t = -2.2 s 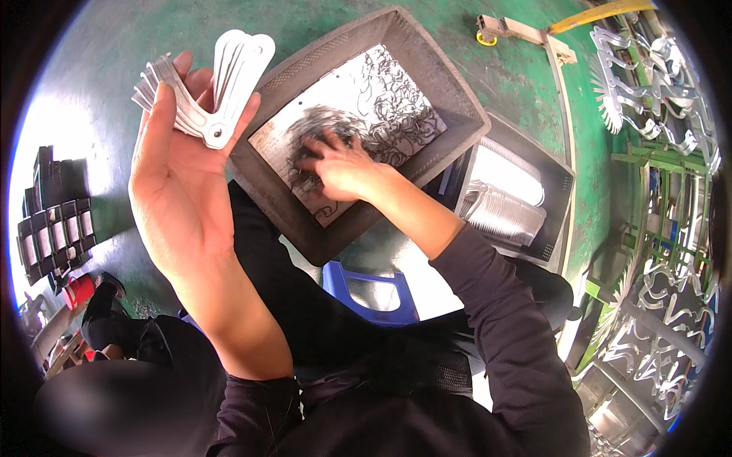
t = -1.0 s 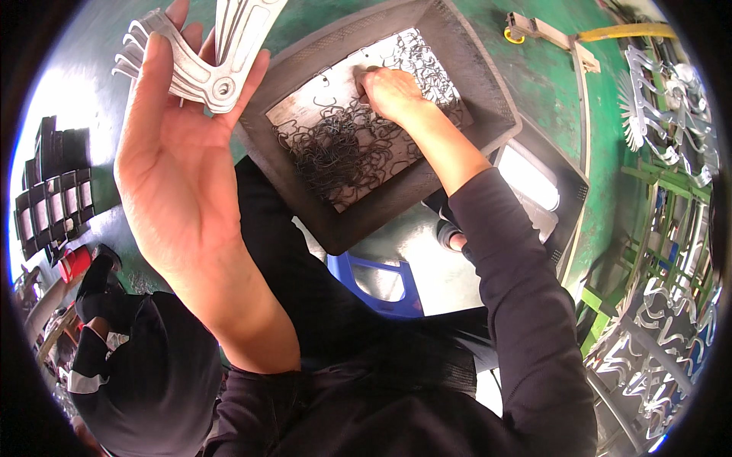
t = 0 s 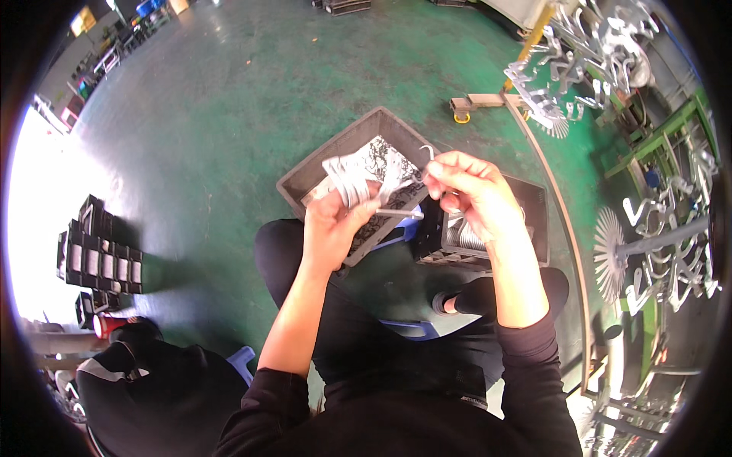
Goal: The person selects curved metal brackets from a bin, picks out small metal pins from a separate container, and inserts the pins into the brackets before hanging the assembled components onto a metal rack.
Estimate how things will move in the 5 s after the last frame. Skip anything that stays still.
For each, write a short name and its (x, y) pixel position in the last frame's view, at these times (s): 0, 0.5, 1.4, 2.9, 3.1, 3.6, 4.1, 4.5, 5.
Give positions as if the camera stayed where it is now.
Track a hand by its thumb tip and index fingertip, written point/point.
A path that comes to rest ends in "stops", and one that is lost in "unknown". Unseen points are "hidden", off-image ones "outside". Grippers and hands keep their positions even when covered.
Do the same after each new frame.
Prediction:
bunch of curved silver metal brackets: (366, 183) (411, 224) (403, 230) (415, 257) stops
small S-shaped wire hook: (428, 158) (445, 188) (438, 246) hidden hidden hidden hidden hidden hidden
left hand: (374, 206)/(372, 190) (413, 240)/(414, 228) (406, 234)/(406, 226) (407, 280)/(407, 264) stops
right hand: (437, 169)/(429, 165) (453, 191)/(444, 192) (442, 251)/(448, 250) (368, 169)/(352, 178) (378, 174)/(368, 181) (361, 218)/(350, 220) (379, 166)/(368, 163) (388, 190)/(377, 190) (344, 199)/(342, 197)

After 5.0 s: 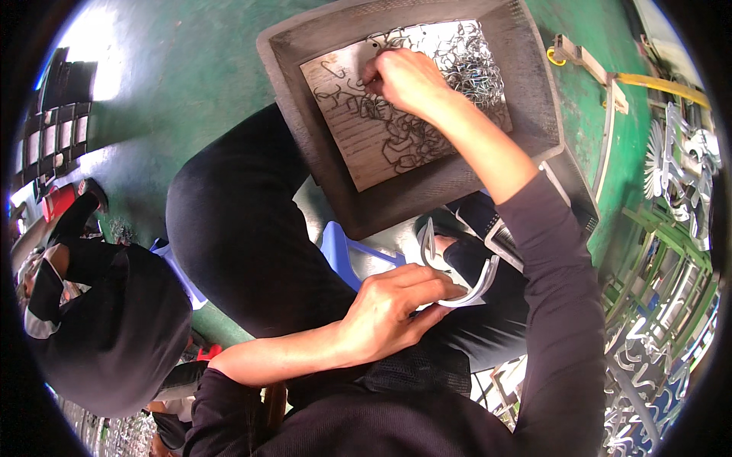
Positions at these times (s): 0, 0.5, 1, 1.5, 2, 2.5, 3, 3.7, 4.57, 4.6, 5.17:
bunch of curved silver metal brackets: (469, 283) (464, 284) (437, 278) (440, 310) (451, 312) (469, 320) (453, 308) (457, 312) (441, 285) (440, 285) (441, 311)
small S-shaped wire hook: hidden hidden (524, 254) (528, 327) (489, 339) (465, 315) hidden hidden hidden hidden hidden
small S-shaped wire hook: hidden hidden hidden hidden hidden hidden hidden hidden (436, 132) (451, 143) (495, 305)
left hand: (442, 312)/(451, 296) (433, 306)/(446, 294) (419, 303)/(421, 287) (417, 329)/(432, 314) (433, 325)/(446, 298) (443, 346)/(449, 332) (419, 321)/(438, 316) (422, 326)/(441, 315) (416, 306)/(425, 295) (416, 306)/(424, 294) (413, 327)/(421, 317)
right hand: (379, 85)/(375, 80) (373, 79)/(378, 77) (542, 276)/(546, 227) (530, 338)/(552, 317) (490, 343)/(508, 345) (470, 318)/(488, 322) (479, 151)/(479, 142) (361, 82)/(358, 76) (445, 142)/(433, 128) (460, 155)/(447, 137) (510, 310)/(497, 291)

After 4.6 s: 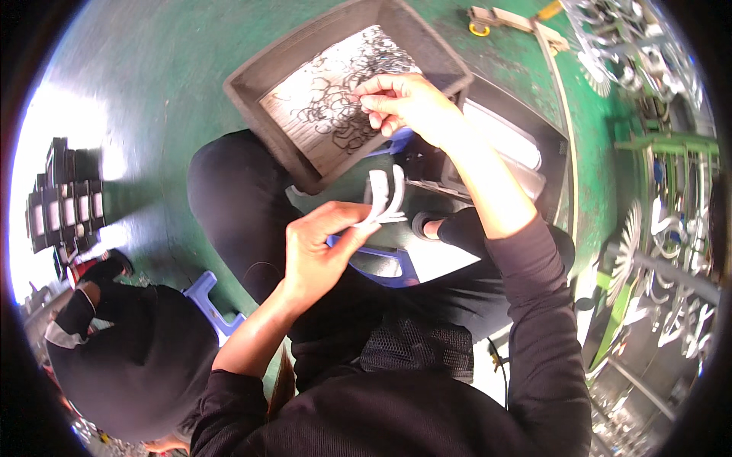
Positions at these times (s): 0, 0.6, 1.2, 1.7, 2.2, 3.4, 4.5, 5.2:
bunch of curved silver metal brackets: (384, 202) (394, 225) (365, 235) (397, 223) (386, 212) (400, 210) stops
single curved silver metal bracket: hidden hidden (486, 175) (486, 175) (467, 166) (369, 230) (365, 222) (372, 225)
small S-shaped wire hook: (356, 101) (425, 189) (422, 237) hidden hidden hidden hidden hidden
left hand: (371, 228)/(373, 214) (374, 247)/(376, 233) (340, 224)/(354, 206) (390, 234)/(399, 207) (385, 243)/(388, 227) (389, 259)/(400, 210) (380, 248)/(396, 217) (385, 252)/(399, 222)
right hand: (362, 104)/(355, 100) (437, 184)/(425, 179) (430, 250)/(433, 250) (407, 255)/(416, 232) (484, 167)/(480, 158) (394, 152)/(399, 151) (334, 86)/(311, 92) (340, 84)/(318, 90)

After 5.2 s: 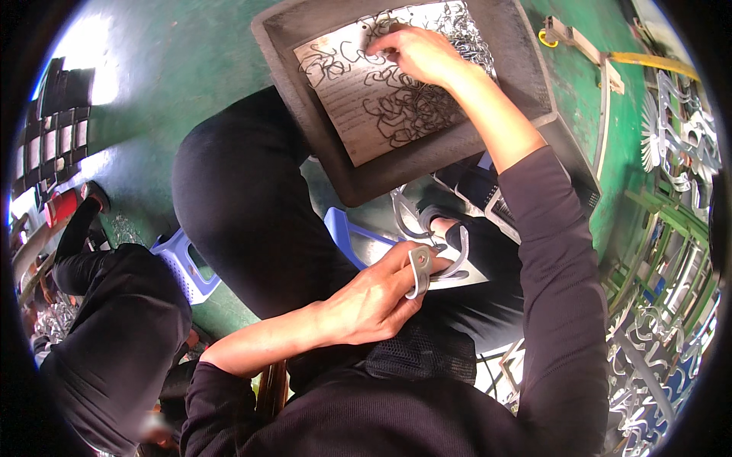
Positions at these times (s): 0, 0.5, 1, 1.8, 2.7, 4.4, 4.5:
right hand: (400, 52)/(371, 50) (373, 56)/(363, 55) (383, 68)/(366, 71) (394, 60)/(383, 66) (374, 64)/(366, 58) (411, 93)/(383, 99) (408, 100)/(379, 104)

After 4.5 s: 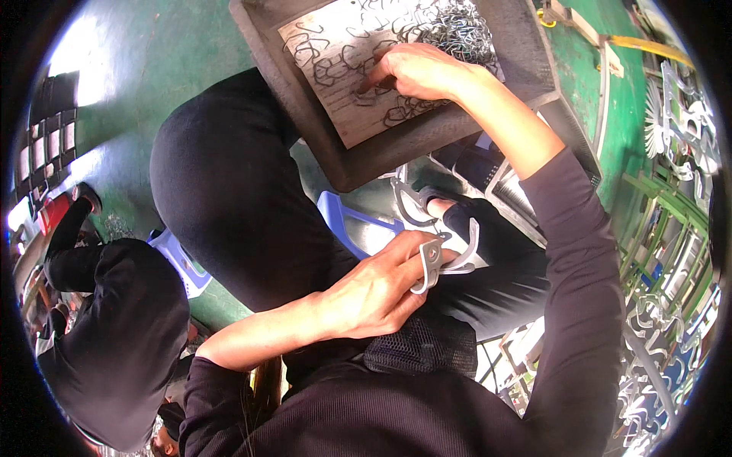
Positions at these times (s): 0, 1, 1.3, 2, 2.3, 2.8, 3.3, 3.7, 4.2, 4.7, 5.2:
bunch of curved silver metal brackets: (460, 246) (460, 247) (461, 245) (442, 267) (449, 284) (471, 310) (479, 332) (432, 275) (373, 205) (381, 209) (386, 211)
single curved silver metal bracket: (429, 265) (437, 266) (434, 265) (390, 280) (397, 296) (398, 298) (485, 339) (509, 273) (486, 284) (480, 291) (480, 293)
small S-shaped wire hook: hidden hidden hidden (504, 237) (492, 265) (504, 309) (493, 298) hidden hidden hidden hidden
left hand: (422, 282)/(450, 256) (422, 287)/(449, 257) (419, 286)/(448, 258) (413, 300)/(438, 283) (418, 312)/(443, 294) (400, 330)/(438, 293) (522, 346)/(519, 301) (473, 312)/(495, 292) (436, 312)/(464, 291) stops
right hand: (401, 77)/(371, 82) (366, 76)/(351, 77) (353, 91)/(347, 85) (525, 242)/(536, 208) (509, 272)/(523, 243) (502, 319)/(536, 311) (491, 305)/(526, 303) (502, 267)/(515, 258) (360, 40)/(357, 38) (349, 44)/(340, 40) (424, 65)/(422, 60)

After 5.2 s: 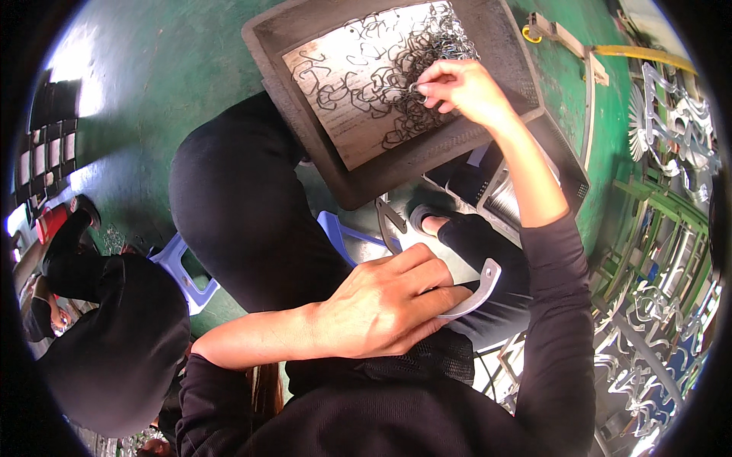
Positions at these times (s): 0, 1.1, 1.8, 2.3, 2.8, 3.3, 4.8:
bunch of curved silver metal brackets: (389, 224) (428, 278) hidden hidden hidden hidden hidden
single curved silver metal bracket: (478, 295) (480, 329) (542, 375) (606, 439) hidden hidden hidden
small S-shaped wire hook: (415, 90) (461, 119) (602, 379) (642, 424) hidden hidden hidden
left hand: (437, 319)/(461, 293) (446, 351)/(469, 344) (514, 393)/(540, 384) (610, 430)/(648, 398) unknown
right hand: (419, 89)/(416, 84) (476, 130)/(468, 118) (594, 386)/(598, 379) (645, 433)/(644, 407) unknown

